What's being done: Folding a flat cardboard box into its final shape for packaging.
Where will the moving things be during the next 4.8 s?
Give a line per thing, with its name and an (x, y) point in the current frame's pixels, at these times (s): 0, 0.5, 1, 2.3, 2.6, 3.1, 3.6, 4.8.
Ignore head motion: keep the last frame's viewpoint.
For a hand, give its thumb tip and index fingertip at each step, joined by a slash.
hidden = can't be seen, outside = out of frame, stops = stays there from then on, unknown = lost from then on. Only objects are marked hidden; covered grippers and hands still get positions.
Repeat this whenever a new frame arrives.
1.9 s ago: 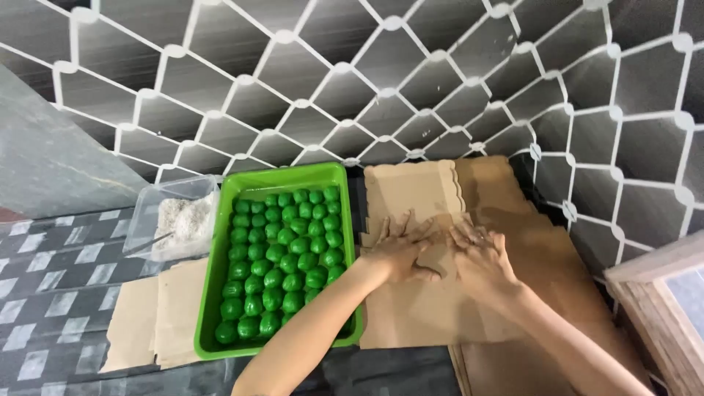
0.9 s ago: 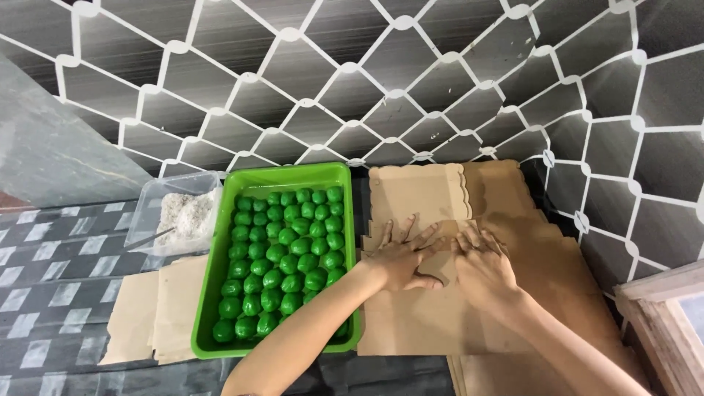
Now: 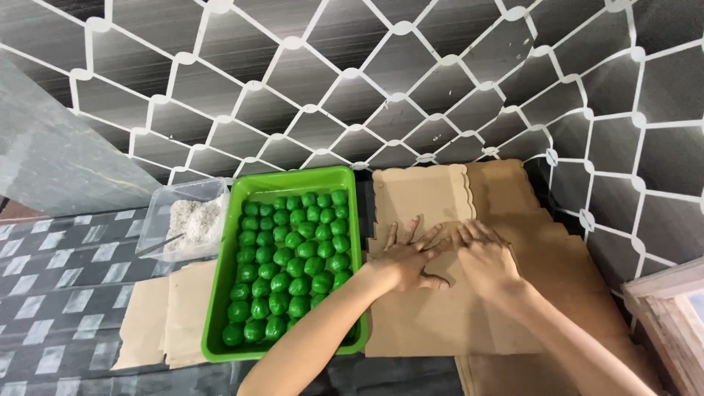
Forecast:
right hand: (473, 260)/(463, 241) (465, 268)/(456, 237) (465, 269)/(455, 233) (464, 277)/(459, 242) (456, 263)/(452, 227) (462, 260)/(454, 228) (458, 262)/(452, 229) (454, 264)/(449, 224)

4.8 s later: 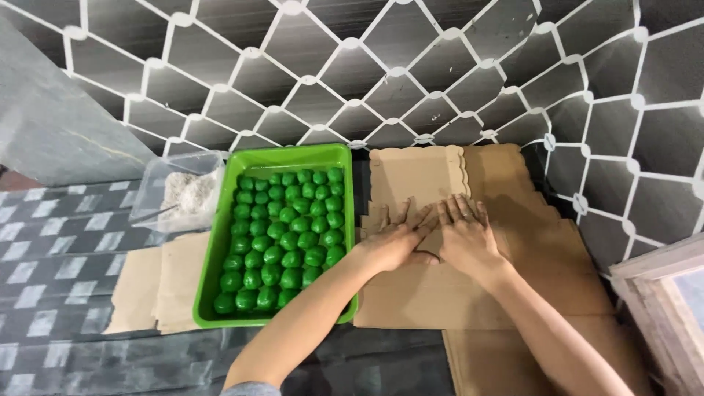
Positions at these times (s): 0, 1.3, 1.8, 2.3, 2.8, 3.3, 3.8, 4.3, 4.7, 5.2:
left hand: (434, 262)/(438, 223) (439, 258)/(437, 219) (437, 254)/(433, 223) (364, 224)/(368, 212) (363, 228)/(367, 216) (367, 224)/(373, 215) (392, 250)/(391, 217) (388, 238)/(382, 204) (379, 244)/(378, 201) (384, 244)/(378, 205)
right hand: (444, 244)/(441, 205) (463, 238)/(444, 204) (438, 248)/(445, 222) (439, 248)/(444, 223) (437, 249)/(440, 221) (437, 249)/(441, 222) (427, 262)/(426, 234) (378, 246)/(383, 238) (377, 253)/(381, 223) (379, 247)/(373, 230)

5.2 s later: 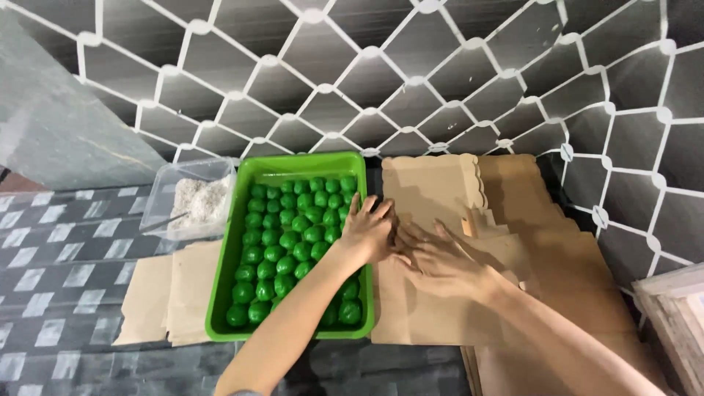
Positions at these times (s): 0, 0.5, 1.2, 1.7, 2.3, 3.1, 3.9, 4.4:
left hand: (399, 256)/(393, 215) (397, 254)/(391, 216) (388, 250)/(386, 225) (390, 251)/(387, 224) (389, 252)/(390, 220) (395, 258)/(390, 217) (394, 251)/(395, 214) (415, 268)/(428, 233)
right hand: (397, 261)/(389, 242) (405, 261)/(391, 249) (389, 242)/(387, 232) (387, 243)/(390, 237) (386, 237)/(395, 224) (392, 255)/(399, 246) (378, 248)/(395, 241) (466, 229)/(449, 206)

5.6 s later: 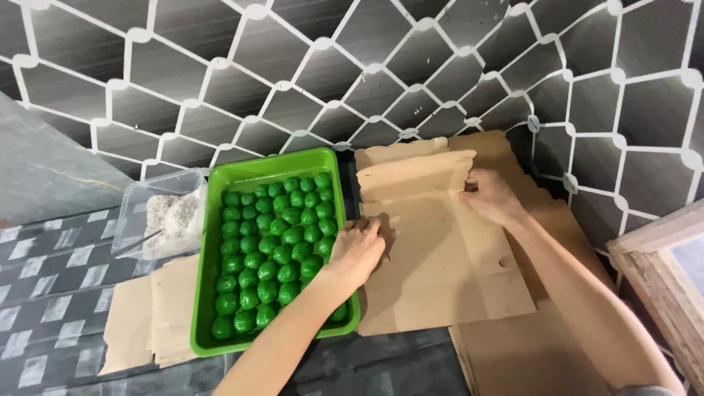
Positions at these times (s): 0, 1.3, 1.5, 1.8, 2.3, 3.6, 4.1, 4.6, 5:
left hand: (384, 264)/(376, 244) (421, 276)/(420, 242) (419, 276)/(419, 239) (421, 276)/(419, 240) (419, 273)/(418, 242) (417, 258)/(420, 242) (417, 261)/(419, 242) (417, 260)/(418, 242) (416, 265)/(416, 220)
right hand: (455, 197)/(464, 195) (450, 215)/(423, 206) (440, 218)/(412, 210) (427, 223)/(397, 209) (402, 223)/(383, 219) (399, 212)/(384, 214) (427, 208)/(436, 195) (406, 212)/(394, 212) (451, 215)/(450, 200)

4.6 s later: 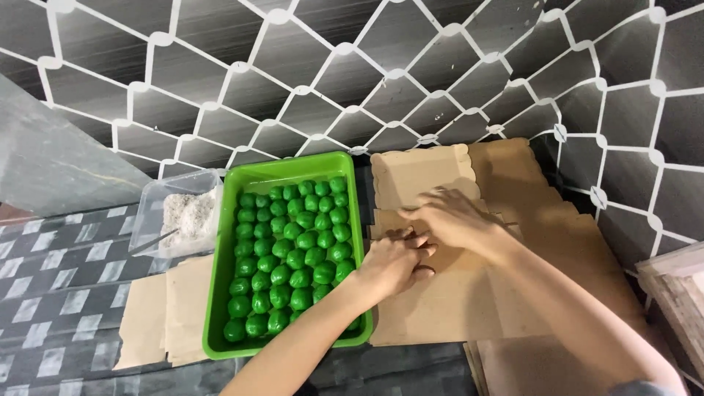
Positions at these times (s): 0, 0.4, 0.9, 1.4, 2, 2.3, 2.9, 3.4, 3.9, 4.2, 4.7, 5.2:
flat brown cardboard box blank: (445, 268) (447, 269) (448, 270) (446, 246) (448, 238) (449, 238) (454, 239) (435, 248) stops
left hand: (433, 273)/(435, 254) (432, 279)/(434, 231) (418, 263)/(426, 234) (389, 174)/(383, 172) (373, 164)/(357, 143) (395, 173)/(383, 150) (404, 174)/(375, 135) (423, 209)/(413, 157) (454, 238)/(435, 186) (451, 235)/(444, 198) stops
right hand: (423, 223)/(411, 222) (470, 227)/(469, 211) (495, 258)/(463, 217) (473, 202)/(476, 176) (500, 178)/(494, 163) (509, 177)/(506, 151) (498, 191)/(492, 159) (454, 195)/(454, 172) (443, 197)/(445, 195) (449, 186)/(441, 176) (448, 193)/(445, 187) (447, 171)/(446, 158)

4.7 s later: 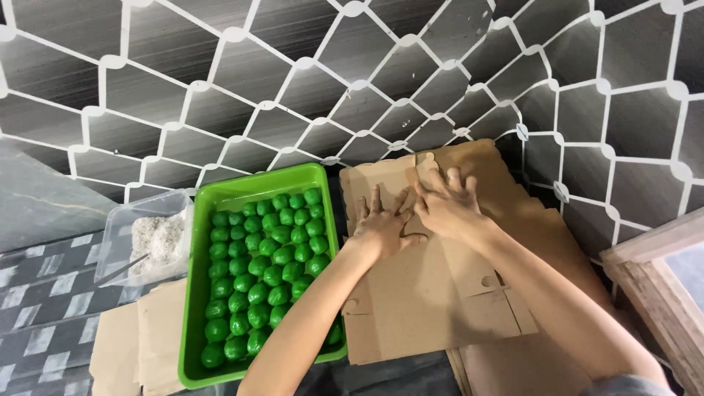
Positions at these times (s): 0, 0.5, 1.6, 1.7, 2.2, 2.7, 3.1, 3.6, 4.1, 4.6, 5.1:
left hand: (424, 239)/(416, 206) (426, 241)/(417, 204) (411, 206)/(410, 171) (412, 206)/(409, 171) (413, 207)/(408, 171) (419, 209)/(409, 171) (414, 206)/(410, 171) (416, 208)/(406, 171) (419, 209)/(408, 172) (415, 209)/(410, 172) (413, 208)/(407, 171)
right hand: (420, 199)/(418, 193) (419, 177)/(417, 165) (422, 189)/(421, 170) (426, 207)/(428, 199) (417, 177)/(411, 162) (429, 217)/(430, 203) (417, 204)/(413, 164) (418, 201)/(422, 181) (428, 233)/(431, 217) (419, 182)/(412, 167) (420, 206)/(419, 195)

